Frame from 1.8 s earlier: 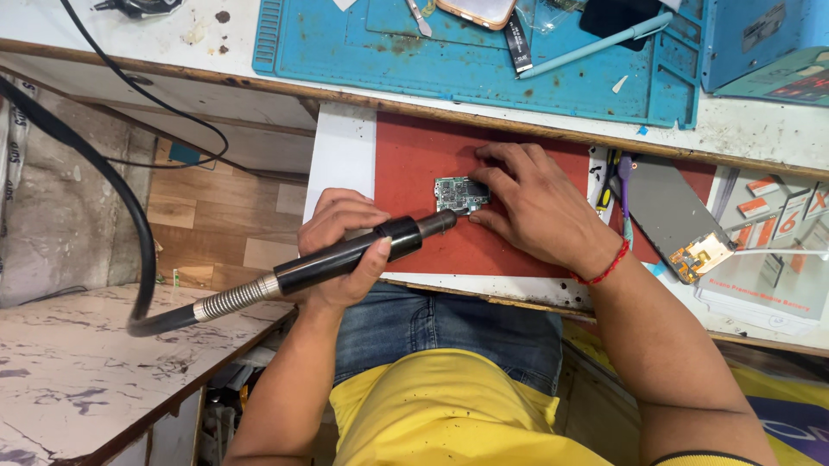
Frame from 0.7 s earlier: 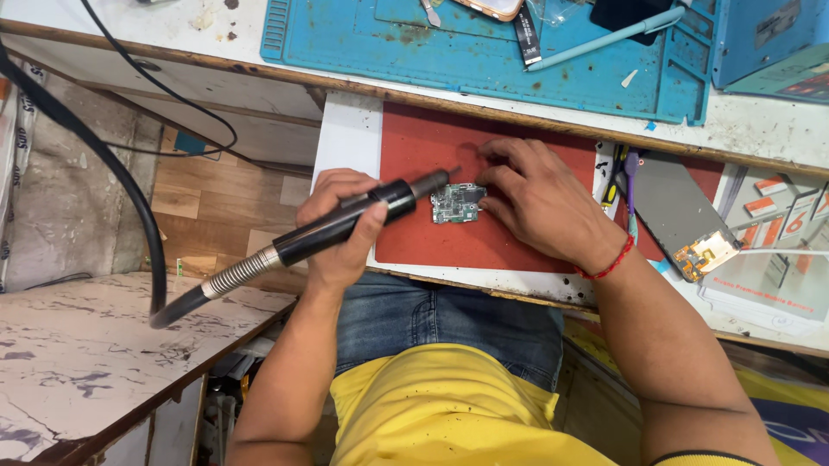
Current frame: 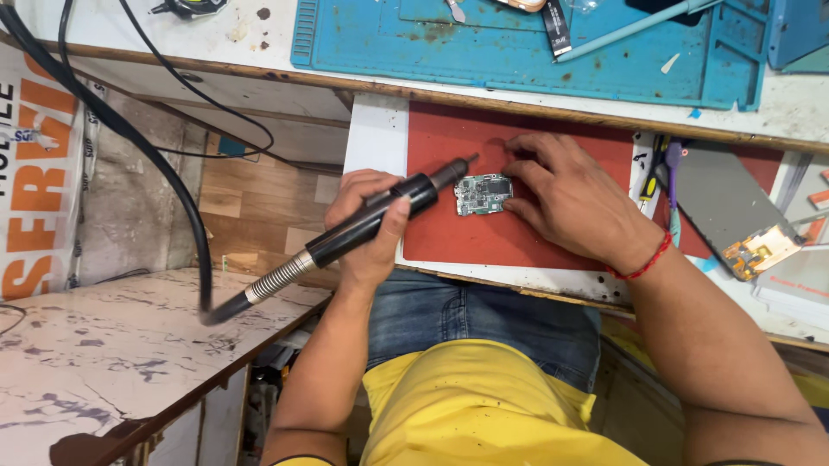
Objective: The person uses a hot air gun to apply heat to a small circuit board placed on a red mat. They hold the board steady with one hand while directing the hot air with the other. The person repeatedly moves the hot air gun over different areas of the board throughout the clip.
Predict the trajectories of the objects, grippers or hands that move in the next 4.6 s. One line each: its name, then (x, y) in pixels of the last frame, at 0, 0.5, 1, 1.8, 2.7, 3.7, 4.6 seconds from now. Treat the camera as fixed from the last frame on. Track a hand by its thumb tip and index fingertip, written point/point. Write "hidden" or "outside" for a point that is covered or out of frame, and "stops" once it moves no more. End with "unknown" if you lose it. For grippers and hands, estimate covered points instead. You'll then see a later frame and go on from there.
black hot air gun: (372, 220) (372, 219) (357, 221) (377, 223) (371, 242) (366, 238) (360, 241)
left hand: (414, 208)/(401, 192) (416, 209)/(405, 189) (396, 206)/(390, 194) (412, 214)/(405, 200) (403, 226)/(398, 211) (405, 223)/(398, 209) (397, 229)/(391, 215)

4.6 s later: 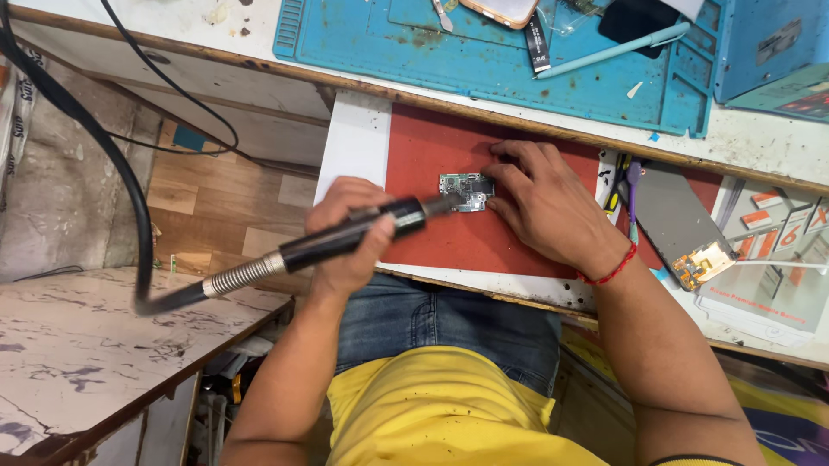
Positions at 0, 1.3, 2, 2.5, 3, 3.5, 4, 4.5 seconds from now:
black hot air gun: (352, 234) (331, 226) (340, 227) (357, 225) (361, 221) (360, 225) (365, 219) (371, 245)
left hand: (392, 223)/(384, 209) (368, 203)/(362, 193) (373, 207)/(369, 197) (395, 211)/(387, 197) (406, 213)/(391, 190) (409, 215)/(397, 202) (415, 210)/(400, 191) (410, 229)/(402, 216)

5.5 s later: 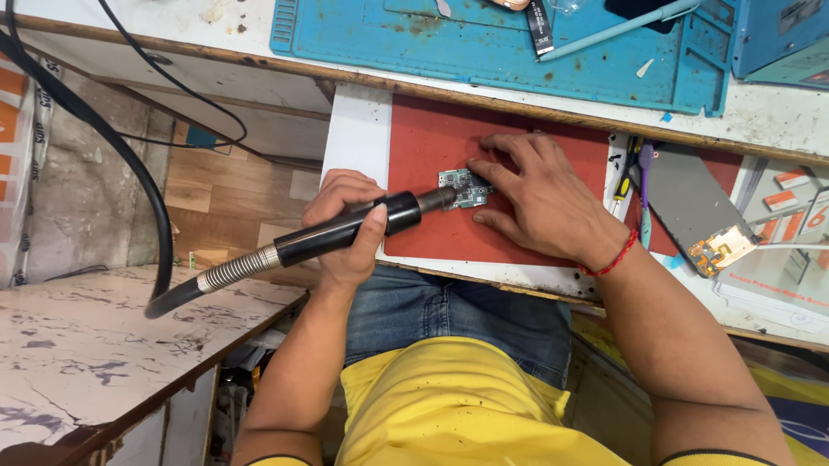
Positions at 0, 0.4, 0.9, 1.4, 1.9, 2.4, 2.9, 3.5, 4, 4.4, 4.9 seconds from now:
right hand: (482, 217)/(477, 162) (483, 211)/(482, 166) (486, 210)/(484, 165) (485, 210)/(484, 164) (485, 211)/(479, 166) (495, 201)/(488, 166) (485, 207)/(485, 168) (490, 198)/(487, 163) (493, 201)/(488, 166) stops

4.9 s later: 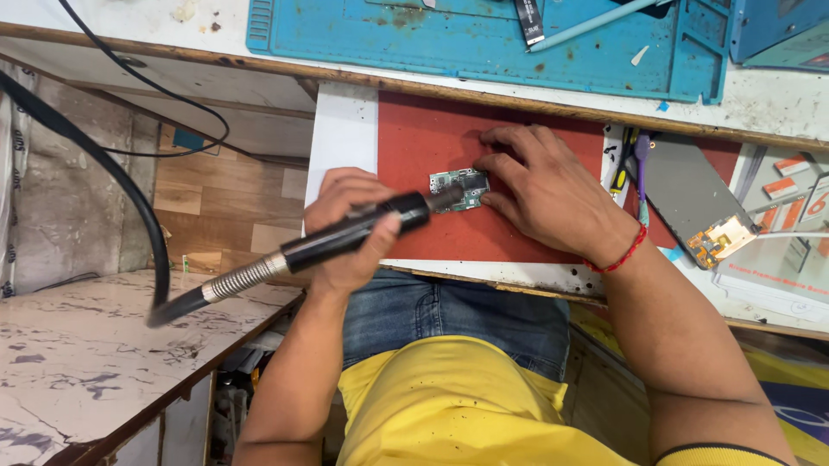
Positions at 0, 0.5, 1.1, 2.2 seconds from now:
black hot air gun: (355, 232) (360, 238) (341, 221) (356, 237)

